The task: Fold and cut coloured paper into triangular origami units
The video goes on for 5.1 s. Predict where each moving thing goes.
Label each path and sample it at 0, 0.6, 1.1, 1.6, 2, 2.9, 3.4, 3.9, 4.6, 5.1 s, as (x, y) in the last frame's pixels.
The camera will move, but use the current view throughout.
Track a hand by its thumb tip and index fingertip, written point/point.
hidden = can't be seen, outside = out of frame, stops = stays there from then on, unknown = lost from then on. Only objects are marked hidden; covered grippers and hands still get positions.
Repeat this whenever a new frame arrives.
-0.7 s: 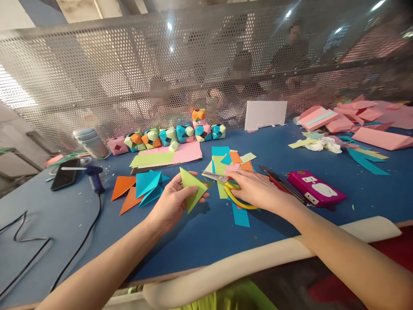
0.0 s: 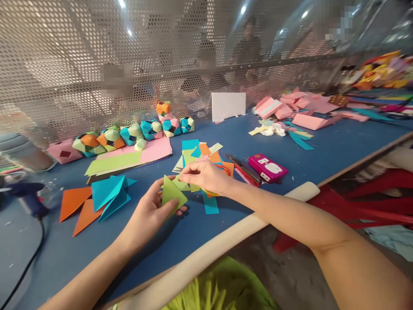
green folded paper triangle: (172, 193) (175, 179) (154, 165) (111, 162) (81, 177) (93, 190) stops
green paper sheet for a triangular unit: (185, 183) (185, 183) (170, 195) (172, 193) (174, 194) (173, 193) (176, 188) (177, 174) (179, 178) (170, 170)
left hand: (183, 197)/(178, 179) (174, 187)/(168, 174) (156, 176)/(147, 164) (108, 173)/(103, 160) (74, 187)/(75, 176) (168, 189)/(172, 179) (163, 183)/(162, 183) (154, 174)/(157, 172) (152, 174)/(159, 175) (143, 173)/(150, 169)
right hand: (178, 178)/(180, 182) (179, 169)/(184, 176) (177, 204)/(177, 199) (183, 190)/(185, 195) (183, 190)/(186, 196) unknown

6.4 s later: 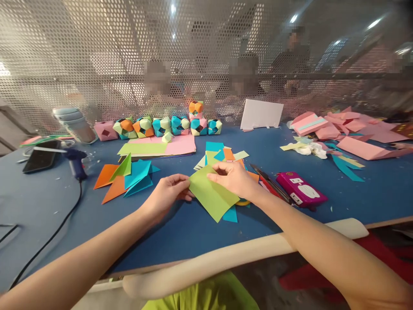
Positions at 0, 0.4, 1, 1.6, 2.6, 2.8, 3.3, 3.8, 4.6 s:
green paper sheet for a triangular unit: (213, 192) (207, 202) (203, 207) stops
left hand: (192, 181)/(194, 184) (183, 188)/(182, 192) (179, 190)/(183, 192) (183, 188)/(183, 191) (182, 189)/(183, 192) (182, 189)/(183, 192) (181, 189)/(183, 191) (179, 187)/(183, 190) (185, 188)/(184, 191)
right hand: (207, 175)/(213, 179) (203, 185)/(204, 189) (204, 197)/(192, 202) (203, 200)/(192, 205) (201, 201)/(193, 207) (201, 202)/(193, 206) (200, 202)/(194, 206) (205, 201)/(199, 207) (210, 201)/(199, 206)

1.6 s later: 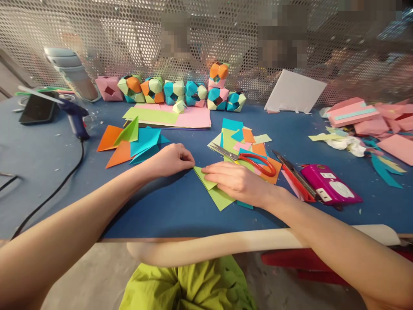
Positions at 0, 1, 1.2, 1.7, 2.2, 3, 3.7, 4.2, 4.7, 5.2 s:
left hand: (194, 164)/(193, 168) (192, 165)/(193, 168) (192, 165)/(193, 168) (191, 165)/(193, 168) (190, 162)/(193, 166) (195, 164)/(193, 168) (191, 161)/(190, 161) (200, 173)/(202, 177) (205, 180)/(201, 179) (205, 181)/(198, 184)
right hand: (218, 179)/(203, 183) (216, 181)/(204, 185) (216, 181)/(204, 184) (214, 182)/(205, 184) (219, 180)/(210, 186) (224, 182)/(210, 185) (225, 183)/(208, 185) (222, 183)/(207, 182) (223, 181)/(212, 183) (220, 191)/(222, 184)

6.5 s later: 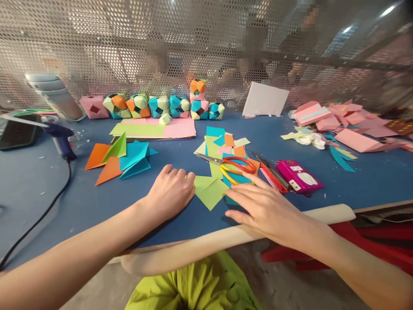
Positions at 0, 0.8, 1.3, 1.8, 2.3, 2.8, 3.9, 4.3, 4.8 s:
scissors with yellow and red handles: (228, 165) (237, 156) (261, 191) (252, 188) (253, 189) (253, 188) (253, 188) (250, 187) (245, 184)
green paper sheet for a triangular unit: (210, 190) (209, 172) (191, 144) (197, 151) (199, 151) (199, 151) (199, 150) (199, 151) (203, 154)
left hand: (191, 182)/(186, 185) (189, 172)/(191, 174) (187, 160)/(179, 156) (194, 168)/(191, 153) (196, 169)/(193, 154) (196, 170)/(194, 153) (196, 170)/(193, 154) (196, 170)/(194, 154) (200, 172)/(197, 156)
right hand: (227, 208)/(226, 193) (238, 160)/(238, 146) (250, 194)/(238, 186) (239, 187)/(230, 181) (238, 176)/(230, 181) (238, 180)/(225, 180) (238, 180)/(227, 181) (234, 187)/(229, 181) (232, 175)/(223, 181)

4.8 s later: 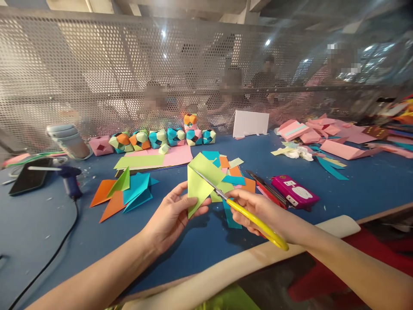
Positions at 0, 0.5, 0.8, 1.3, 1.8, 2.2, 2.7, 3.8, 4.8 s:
scissors with yellow and red handles: (239, 208) (235, 207) (234, 206) (236, 205) (226, 194) (228, 194) (237, 196) (252, 183) (252, 183)
green paper sheet for a triangular unit: (200, 183) (202, 184) (204, 186) (199, 191) (140, 159) (119, 194) stops
long green paper strip: (218, 189) (218, 189) (218, 189) (218, 189) (218, 189) (218, 189) (218, 189) hidden (173, 176)
small green rectangular paper offcut: (208, 168) (210, 169) (211, 170) (220, 225) stops
left hand: (199, 199)/(195, 184) (201, 202)/(199, 186) (203, 203)/(199, 188) (201, 202)/(197, 190) (141, 169)/(144, 152) (121, 173)/(121, 169) (188, 199)/(191, 196) (205, 208)/(207, 208) (163, 168)/(152, 168)
right hand: (228, 200)/(222, 206) (224, 204)/(216, 201) (221, 204)/(219, 200) (226, 204)/(224, 189) (231, 197)/(229, 187) (232, 195)/(235, 190) (240, 187)/(243, 190) unknown

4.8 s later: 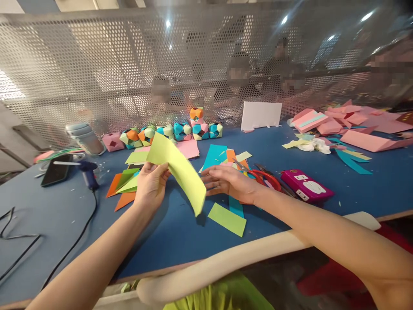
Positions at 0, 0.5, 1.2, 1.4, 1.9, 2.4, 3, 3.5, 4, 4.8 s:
scissors with yellow and red handles: (258, 177) (258, 177) (258, 177) (258, 177) (258, 177) (258, 177) (260, 175) (276, 219) (275, 222) (272, 222)
long green paper strip: (178, 170) (182, 167) (186, 173) (195, 179) (194, 164) (178, 163) (181, 162) (187, 166) (186, 167) (187, 170)
left hand: (170, 162)/(159, 162) (171, 163)/(165, 161) (165, 163)/(164, 159) (168, 167)/(167, 161) (148, 152)/(166, 156) (180, 171)/(181, 163) (182, 171)/(182, 162) (185, 172)/(184, 161) stops
right hand: (209, 170)/(205, 173) (202, 181)/(205, 183) (209, 179)/(211, 177) (223, 180)/(221, 178) (223, 173)/(224, 169) (232, 180)/(227, 177) (256, 183)/(256, 166) (263, 216)/(244, 200) (252, 219)/(238, 199) (250, 215)/(242, 204)

